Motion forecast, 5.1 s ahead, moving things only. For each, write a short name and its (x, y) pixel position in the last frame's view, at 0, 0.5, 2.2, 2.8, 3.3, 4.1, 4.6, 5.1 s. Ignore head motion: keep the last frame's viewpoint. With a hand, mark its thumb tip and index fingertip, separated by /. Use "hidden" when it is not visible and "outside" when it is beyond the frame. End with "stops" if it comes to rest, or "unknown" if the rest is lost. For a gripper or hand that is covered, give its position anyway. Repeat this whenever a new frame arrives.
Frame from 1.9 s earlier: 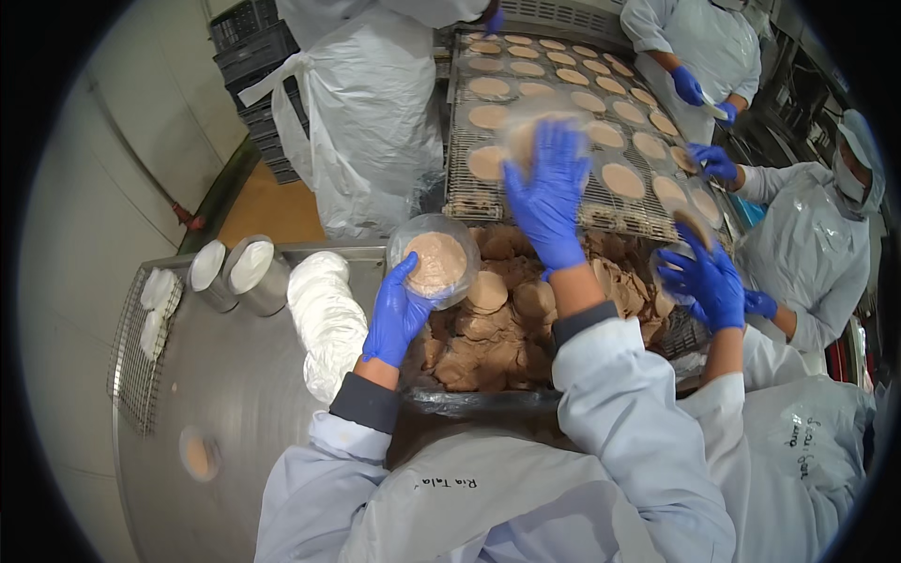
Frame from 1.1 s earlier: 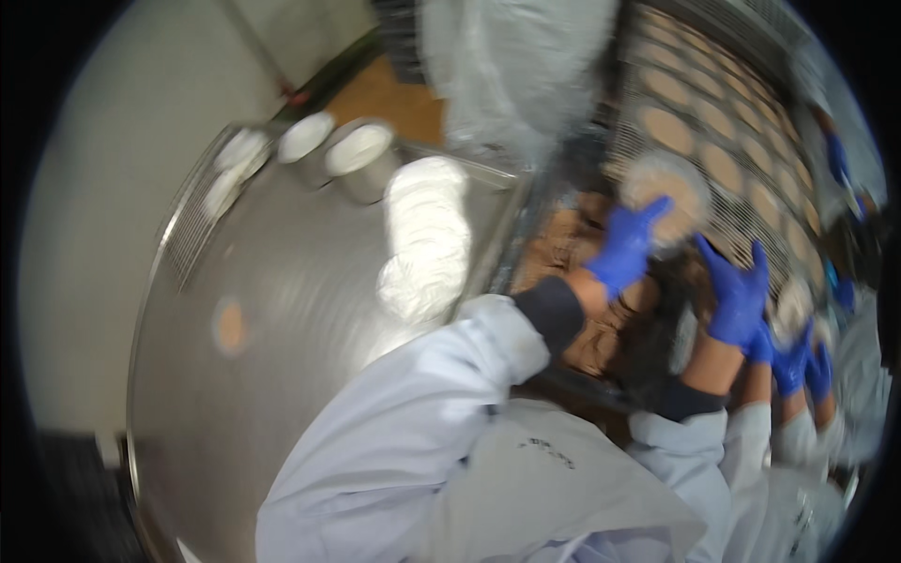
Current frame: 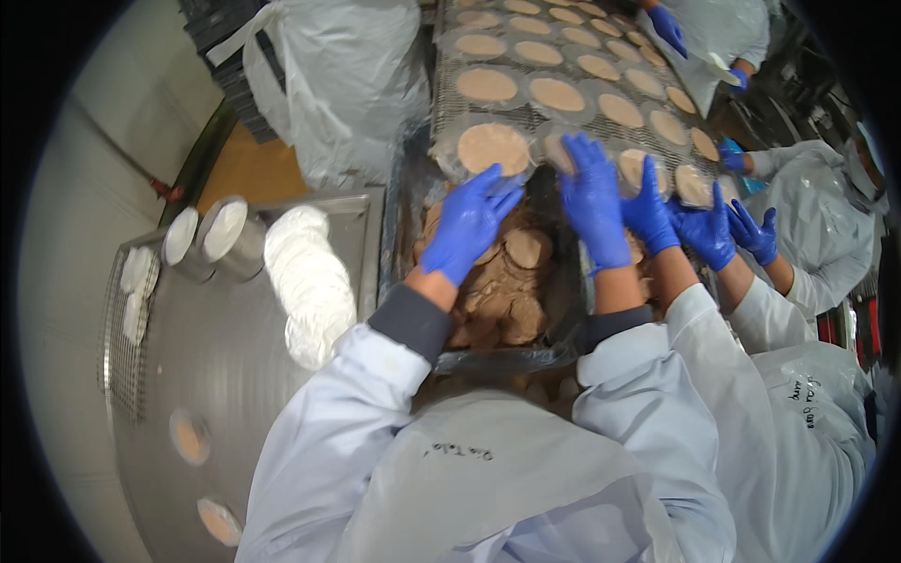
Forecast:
patty stack with plastic liners: (563, 152) (551, 182) (212, 515) stops
patty stack with plastic liners: hidden hidden hidden (480, 214) (481, 179) (461, 225) (521, 158) (151, 444)
patty stack with plastic liners: hidden hidden hidden hidden hidden hidden (579, 173) (510, 186)
left hand: (486, 170)/(498, 170) (334, 332)/(336, 312) (295, 280)/(290, 264) (457, 206)/(476, 200) (459, 144)/(478, 145) (440, 200)/(460, 197) (518, 166)/(505, 158) (172, 426)/(161, 431)
right hand: (565, 179)/(575, 142) (570, 181)/(554, 163) (590, 162)/(565, 153) (605, 144)/(589, 136) (597, 188)/(572, 170) (594, 212)/(562, 217) (629, 174)/(607, 170) (545, 187)/(526, 180)

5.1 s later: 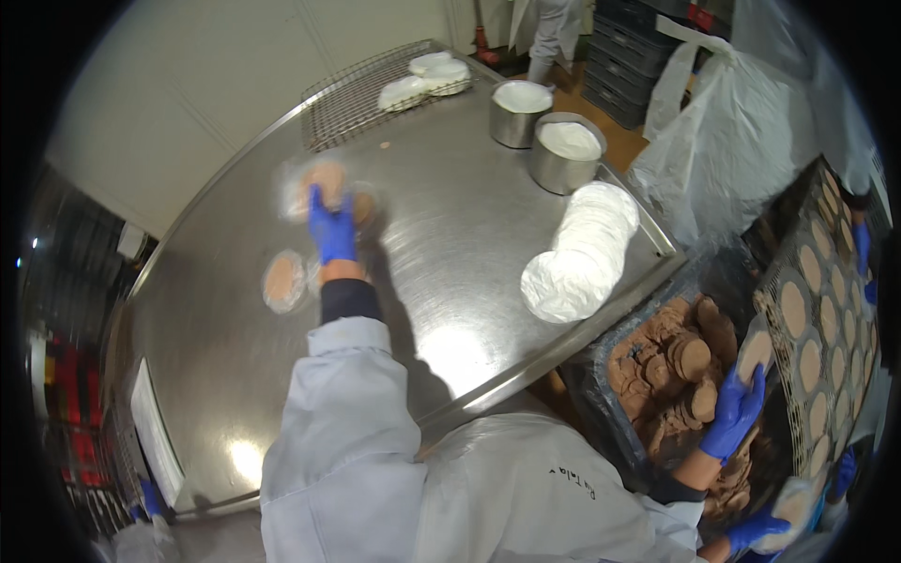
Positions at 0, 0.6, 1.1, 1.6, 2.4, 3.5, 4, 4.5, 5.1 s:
patty stack with plastic liners: (318, 186) (345, 274) (345, 274) (345, 274) (345, 274) (345, 274) (345, 274) (345, 274) hidden
patty stack with plastic liners: (755, 352) (785, 375) (737, 350) (770, 378) (702, 351) (412, 220) stops
patty stack with plastic liners: hidden hidden hidden hidden hidden (739, 344) (759, 342) (773, 366) (773, 345)
left hand: (341, 195)/(325, 186) (758, 328)/(755, 326) (681, 307)/(682, 297) (741, 309)/(737, 306) (563, 288)/(563, 282) (684, 299)/(693, 291) (743, 293)/(743, 305) (746, 340)/(748, 326) (764, 315)/(763, 315)
right hand: (755, 370)/(749, 351) (785, 384)/(784, 367) (740, 365)/(755, 348) (798, 394)/(788, 364) (726, 362)/(720, 342) (770, 383)/(764, 356) (776, 399)/(760, 383) (749, 369)/(734, 364) (764, 372)/(791, 353)

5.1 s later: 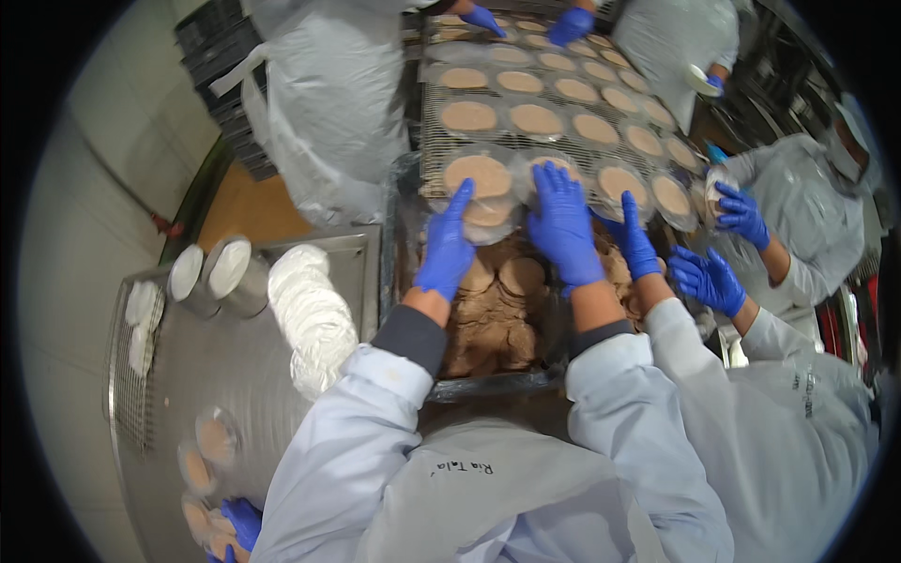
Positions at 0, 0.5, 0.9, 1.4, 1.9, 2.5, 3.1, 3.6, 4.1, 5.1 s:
patty stack with plastic liners: (483, 208) (268, 396) (242, 498) hidden hidden hidden hidden hidden hidden hidden
patty stack with plastic liners: hidden (470, 233) (430, 272) (567, 200) (486, 233) (485, 191) (458, 247) (487, 192) (200, 401) hidden
patty stack with plastic liners: hidden hidden hidden hidden hidden hidden hidden hidden (541, 202) (580, 177)
left hand: (475, 185)/(484, 181) (298, 407)/(285, 389) (341, 352)/(309, 332) (479, 213)/(479, 207) (460, 232)/(472, 225) (476, 198)/(479, 192) (448, 241)/(459, 232) (506, 212)/(503, 183) (198, 414)/(198, 406) (314, 238)/(327, 232)
right hand: (542, 208)/(544, 167) (494, 229)/(481, 216) (459, 260)/(443, 251) (569, 206)/(559, 198) (553, 216)/(528, 201) (569, 180)/(572, 162) (529, 235)/(533, 212) (570, 206)/(568, 176) (562, 200)/(546, 193) (601, 163)/(595, 146)

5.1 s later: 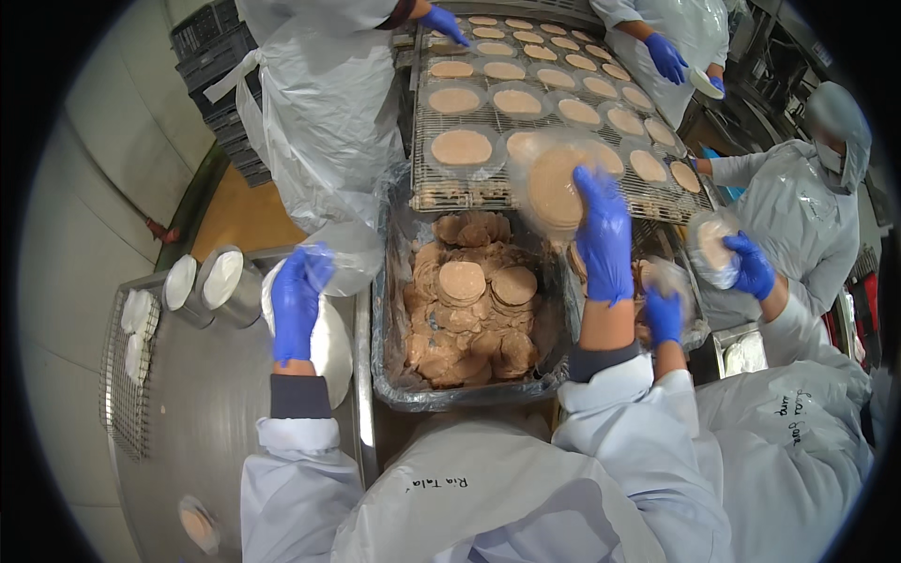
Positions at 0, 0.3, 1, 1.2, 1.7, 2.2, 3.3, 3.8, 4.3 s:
patty stack with plastic liners: (559, 187) (550, 208) (532, 249) (513, 256) (444, 257) (440, 248) hidden hidden hidden
patty stack with plastic liners: hidden hidden hidden hidden hidden (556, 196) (545, 211) (452, 257) (466, 203)
round clear plastic liner: (342, 258) (390, 268) hidden hidden hidden hidden hidden hidden hidden
left hand: (297, 254)/(310, 248) (349, 253)/(365, 247) (436, 233)/(437, 212) (457, 274)/(462, 233) (417, 238)/(434, 232) (427, 246)/(429, 235) (377, 249)/(385, 232) (434, 244)/(446, 238) (459, 201)/(464, 195)
right hand: (579, 172)/(574, 155) (510, 187)/(515, 161) (584, 234)/(541, 220) (566, 233)/(520, 220) (539, 193)/(554, 165) (557, 198)/(557, 189) (564, 208)/(552, 199) (523, 220)/(540, 192) (551, 204)/(547, 181)

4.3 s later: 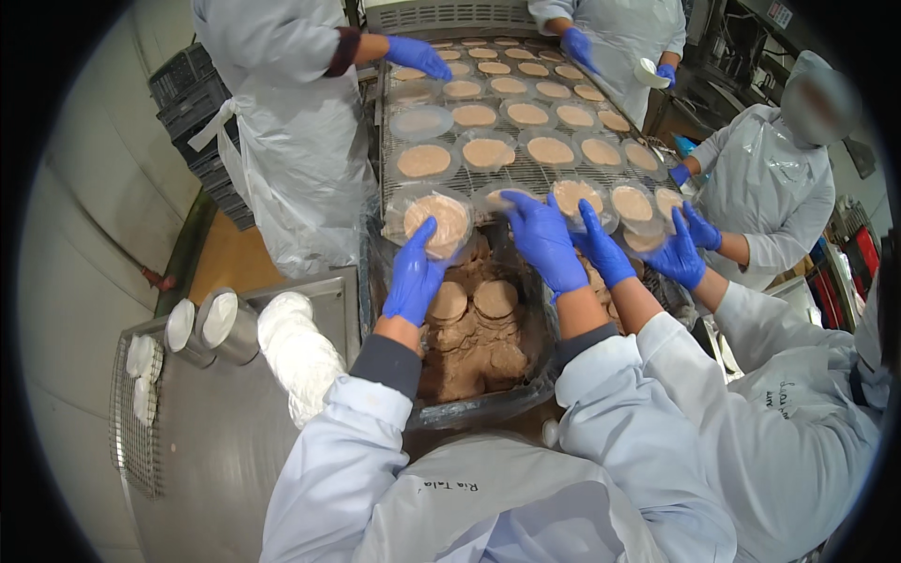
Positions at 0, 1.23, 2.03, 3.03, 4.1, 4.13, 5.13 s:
patty stack with plastic liners: (435, 225) (443, 254) outside hidden hidden hidden hidden
patty stack with plastic liners: hidden hidden hidden (496, 250) (375, 238) (383, 215) (245, 428)
left hand: (428, 224)/(434, 217) (436, 262)/(442, 251) (181, 501)/(165, 509) (405, 258)/(404, 248) (307, 371)/(309, 366) (309, 357)/(312, 351) (240, 445)/(242, 431)
right hand: (515, 214)/(509, 193) (543, 212)/(540, 192) (529, 184)/(507, 190) (510, 257)/(496, 247) (415, 240)/(414, 217) (421, 228)/(421, 207) (460, 276)/(450, 268)

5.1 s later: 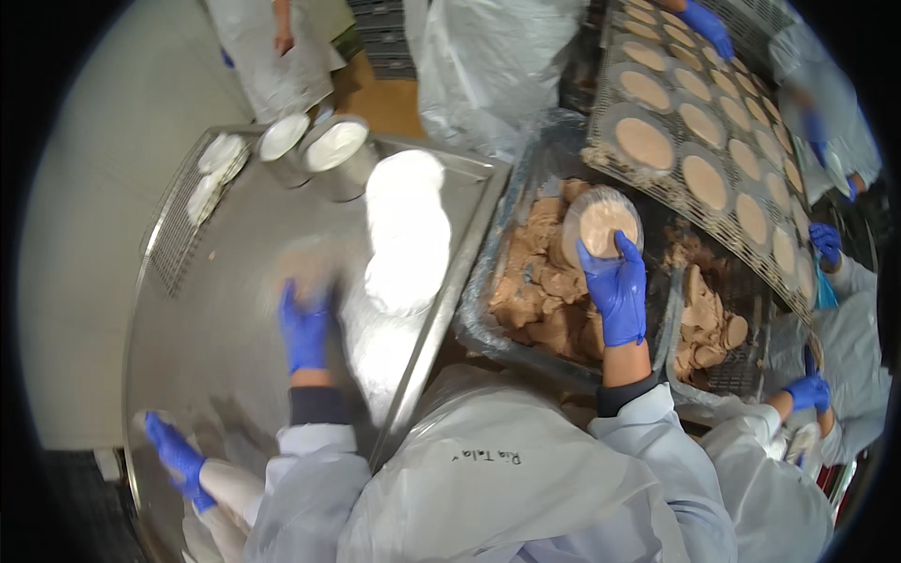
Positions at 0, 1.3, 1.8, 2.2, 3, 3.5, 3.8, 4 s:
patty stack with plastic liners: (307, 270) (239, 331) hidden hidden hidden hidden hidden hidden
patty stack with plastic liners: (605, 228) (653, 239) (737, 246) (747, 259) (296, 351) (296, 351) (296, 351) hidden
patty stack with plastic liners: hidden hidden hidden hidden (620, 187) (541, 209) (599, 188) (616, 173)
left hand: (291, 285)/(300, 272) (407, 246)/(411, 240) (621, 192)/(622, 170) (528, 212)/(538, 202) (603, 188)/(609, 185) (518, 180)/(540, 188) (586, 144)/(604, 157) (607, 164)/(611, 164)
right hand: (617, 235)/(606, 221) (616, 231)/(610, 213) (705, 233)/(696, 219) (589, 216)/(591, 195) (701, 230)/(694, 222) (722, 218)/(708, 198) (716, 238)/(692, 214) (710, 247)/(684, 222)

